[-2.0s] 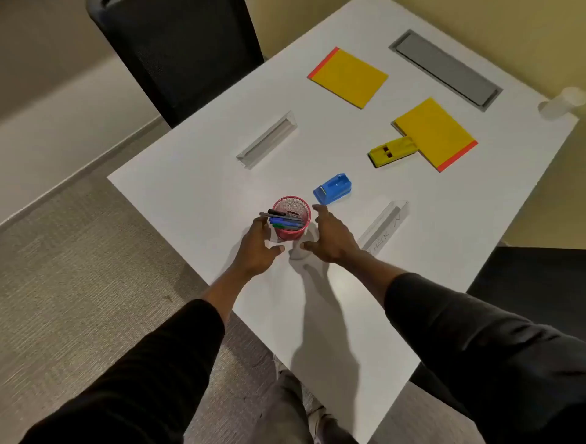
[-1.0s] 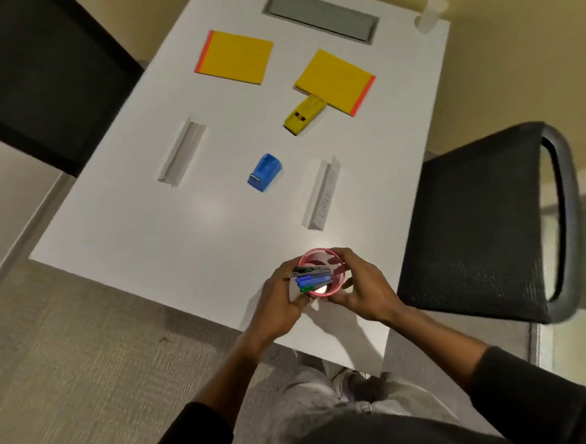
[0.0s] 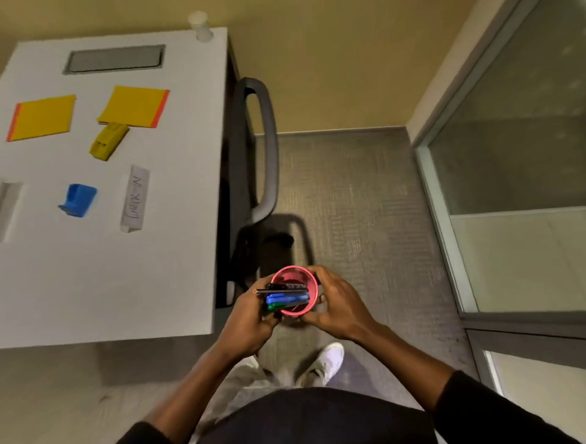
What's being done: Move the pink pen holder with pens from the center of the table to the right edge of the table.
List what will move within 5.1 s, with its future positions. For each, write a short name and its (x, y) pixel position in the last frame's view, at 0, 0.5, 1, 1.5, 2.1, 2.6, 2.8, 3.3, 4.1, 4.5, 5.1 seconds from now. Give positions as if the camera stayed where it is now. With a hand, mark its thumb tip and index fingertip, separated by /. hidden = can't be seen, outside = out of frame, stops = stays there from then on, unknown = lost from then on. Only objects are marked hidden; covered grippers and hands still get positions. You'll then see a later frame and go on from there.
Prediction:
pink mesh pen holder with pens: (294, 291) (360, 248) (385, 148) (367, 81) (331, 25) (259, 7) outside outside outside (166, 11) (168, 16)
left hand: (284, 311)/(288, 277) (348, 266)/(351, 233) (374, 169)/(379, 143) (363, 98)/(359, 79) (329, 50)/(321, 20) (266, 26)/(250, 11) (237, 19)/(220, 5) (193, 7)/outside (167, 20)/(154, 13) (170, 27)/(159, 23) (173, 32)/(161, 29)
right hand: (291, 313)/(300, 275) (360, 267)/(371, 230) (384, 164)/(392, 134) (370, 91)/(369, 65) (336, 31)/(323, 11) (267, 13)/outside (240, 4)/outside outside (165, 5)/outside (171, 17)/(163, 6) (177, 23)/(164, 10)

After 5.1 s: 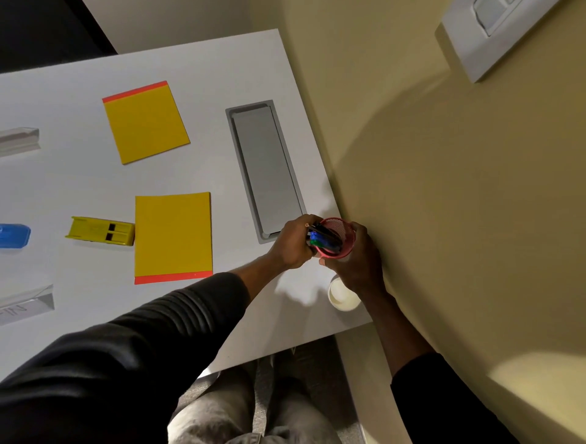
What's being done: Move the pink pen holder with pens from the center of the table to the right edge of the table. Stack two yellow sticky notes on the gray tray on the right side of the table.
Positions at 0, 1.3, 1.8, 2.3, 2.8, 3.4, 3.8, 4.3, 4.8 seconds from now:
yellow notepad with red strip: (173, 237) (173, 237) (177, 235) (189, 240) (186, 224) (188, 207) (225, 152) (269, 126) (276, 136)
left hand: (315, 248)/(318, 225) (174, 287)/(163, 276) (153, 261)/(132, 260) (152, 258)/(140, 256) (128, 238)/(123, 220) (153, 169)/(167, 157) (178, 141)/(163, 142) (241, 138)/(231, 137) (259, 137)/(243, 139)
right hand: (317, 263)/(346, 227) (217, 275)/(228, 240) (192, 257)/(216, 237) (208, 250)/(219, 243) (219, 216)/(233, 213) (189, 179)/(195, 163) (252, 138)/(259, 126) (290, 116)/(300, 107) (292, 127)/(308, 118)

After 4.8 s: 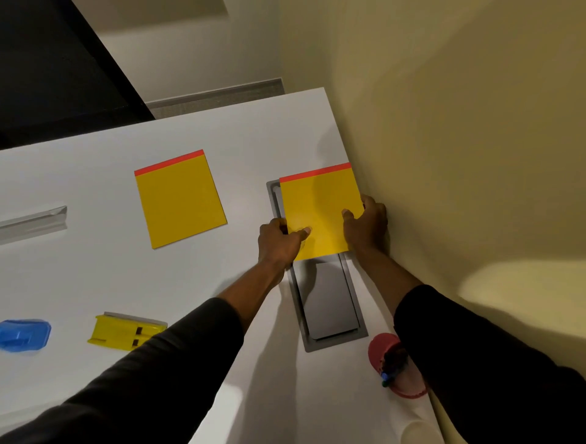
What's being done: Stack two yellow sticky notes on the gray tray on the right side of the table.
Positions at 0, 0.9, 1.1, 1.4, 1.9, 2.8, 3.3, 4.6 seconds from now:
yellow notepad with red strip: (180, 199) (180, 199) (180, 199) (180, 199) (180, 197) (233, 193) (314, 203) (323, 207)
left hand: (309, 226)/(289, 221) (315, 232)/(293, 222) (298, 234)/(275, 221) (214, 225)/(193, 221) (168, 212)/(141, 220) (223, 233)/(199, 219) (297, 242)/(273, 219) (316, 240)/(290, 224)
right hand: (346, 210)/(363, 198) (336, 224)/(353, 205) (336, 215)/(347, 199) (267, 211)/(271, 193) (209, 204)/(224, 187) (273, 210)/(280, 190) (354, 222)/(362, 196) (351, 239)/(360, 221)

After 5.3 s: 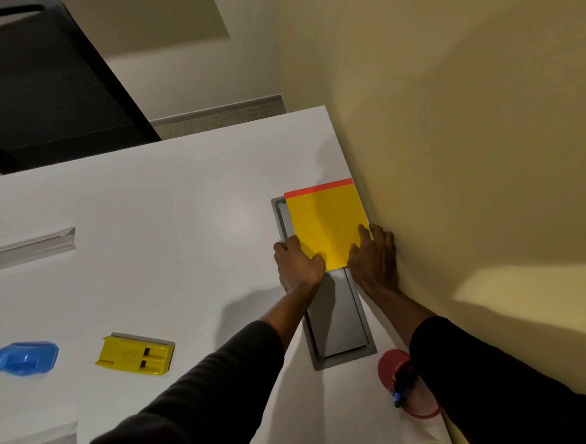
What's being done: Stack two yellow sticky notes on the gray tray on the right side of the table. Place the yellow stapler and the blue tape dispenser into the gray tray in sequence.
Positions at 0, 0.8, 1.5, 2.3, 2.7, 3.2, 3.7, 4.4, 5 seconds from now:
yellow stapler: (136, 354) (136, 354) (129, 360) (232, 329) (330, 295) (374, 292) (374, 295) (381, 300) (381, 300)
left hand: (318, 254)/(296, 240) (185, 329)/(169, 319) (129, 363)/(114, 362) (231, 336)/(216, 312) (271, 378)/(235, 331) (264, 407)/(228, 342) (262, 410)/(229, 342) (233, 402)/(159, 360) (214, 417)/(146, 371)
right hand: (355, 250)/(364, 232) (243, 298)/(246, 268) (154, 391)/(153, 349) (239, 360)/(259, 331) (324, 322)/(358, 295) (364, 316)/(390, 299) (365, 321)/(388, 308) (292, 325)/(302, 303) (71, 392)/(76, 366)

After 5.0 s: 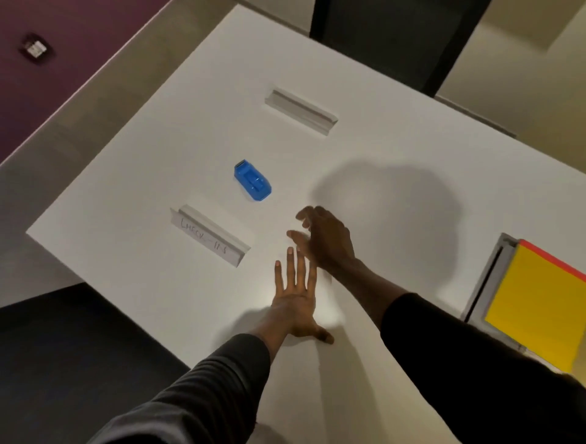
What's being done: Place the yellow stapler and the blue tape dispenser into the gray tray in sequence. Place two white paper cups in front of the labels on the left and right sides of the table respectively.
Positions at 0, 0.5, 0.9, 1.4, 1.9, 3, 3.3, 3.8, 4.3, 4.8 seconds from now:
blue tape dispenser: (253, 180) (253, 180) (254, 180) (367, 249) (469, 348) (487, 359) (487, 358) (487, 363) stops
left hand: (334, 337)/(310, 260) (328, 333)/(310, 260) (330, 333)/(311, 261) (339, 341)/(307, 256) (364, 348)/(318, 267) (384, 391)/(352, 292) (384, 391)/(355, 292) (372, 381)/(354, 290) outside/(396, 393) outside
right hand: (288, 233)/(299, 219) (242, 200)/(264, 171) (255, 195)/(270, 181) (356, 260)/(381, 251) (449, 348)/(483, 360) (470, 364)/(501, 378) (470, 361)/(504, 376) (449, 385)/(501, 387) outside outside

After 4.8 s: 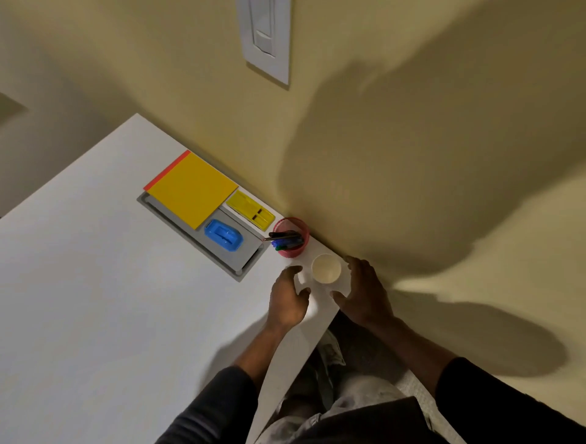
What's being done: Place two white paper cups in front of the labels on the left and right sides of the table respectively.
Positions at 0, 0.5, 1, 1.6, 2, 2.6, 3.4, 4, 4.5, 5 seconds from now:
stacked white paper cups: (325, 270) (324, 270) (304, 305) (270, 408) outside outside outside outside hidden hidden
left hand: (309, 290)/(298, 268) (318, 300)/(314, 264) (321, 323)/(291, 295) (296, 405)/(254, 402) outside outside outside outside unknown
right hand: (330, 294)/(347, 260) (324, 297)/(331, 256) (306, 325)/(300, 285) (280, 431)/(257, 391) outside outside outside unknown

